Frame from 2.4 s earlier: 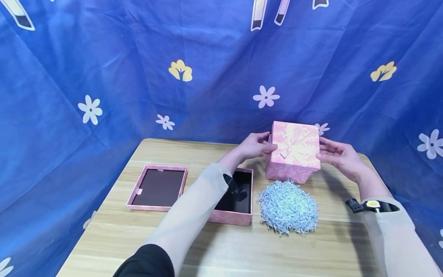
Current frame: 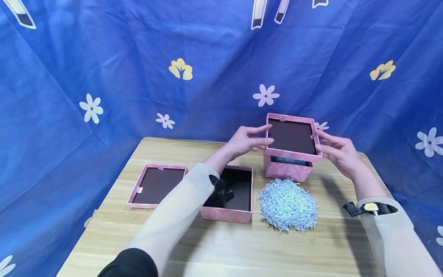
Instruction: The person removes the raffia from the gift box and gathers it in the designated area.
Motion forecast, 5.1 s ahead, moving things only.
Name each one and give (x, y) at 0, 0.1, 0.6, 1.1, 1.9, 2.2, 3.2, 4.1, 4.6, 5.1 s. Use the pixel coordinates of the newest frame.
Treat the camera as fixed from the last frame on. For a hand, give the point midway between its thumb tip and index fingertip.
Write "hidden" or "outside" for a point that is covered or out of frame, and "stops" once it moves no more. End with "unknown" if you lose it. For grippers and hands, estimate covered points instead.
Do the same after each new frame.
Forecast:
pink gift box lid: (293, 137) (292, 137) (283, 137) (272, 137) (252, 135) (245, 136) (230, 139) (222, 144) (222, 150) (222, 152)
left hand: (261, 132) (261, 132) (253, 133) (243, 132) (224, 132) (217, 133) (203, 137) (196, 142) (196, 150) (196, 153)
right hand: (306, 138) (305, 139) (297, 138) (285, 138) (264, 137) (257, 137) (239, 141) (230, 145) (229, 151) (230, 155)

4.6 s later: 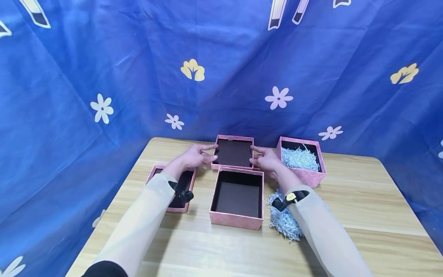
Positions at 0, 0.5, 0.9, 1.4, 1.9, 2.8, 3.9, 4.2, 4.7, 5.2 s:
left hand: (206, 151) (205, 154) (205, 153) (204, 150) (208, 145) (227, 139) (269, 151) (275, 153) stops
right hand: (239, 153) (239, 157) (239, 157) (241, 152) (246, 145) (277, 138) (297, 146) (296, 149) stops

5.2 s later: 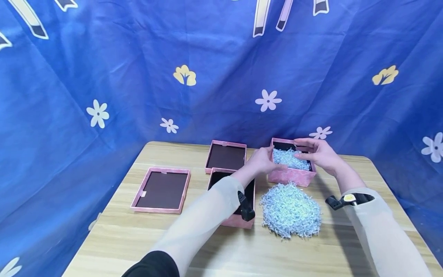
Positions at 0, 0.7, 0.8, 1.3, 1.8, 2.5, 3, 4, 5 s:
bunch of light blue raffia: (290, 160) (290, 160) (290, 160) (290, 160) (284, 158) (284, 157) (284, 156) (291, 154) (297, 149)
right hand: (284, 149) (281, 151) (280, 151) (272, 158) (271, 160) (274, 161) (274, 162) (278, 154) (291, 144)

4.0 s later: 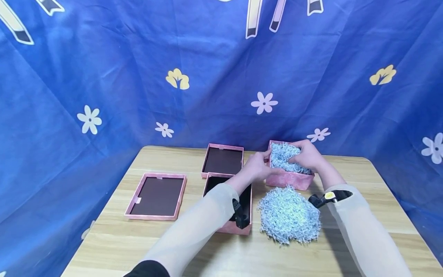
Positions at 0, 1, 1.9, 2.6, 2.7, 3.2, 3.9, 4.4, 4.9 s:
bunch of light blue raffia: (287, 158) (294, 152) (310, 148) (324, 149) (327, 149) (337, 155) (341, 169) (337, 177) (336, 178)
right hand: (276, 157) (288, 146) (305, 144) (318, 145) (320, 145) (331, 150) (335, 164) (330, 172) (325, 171)

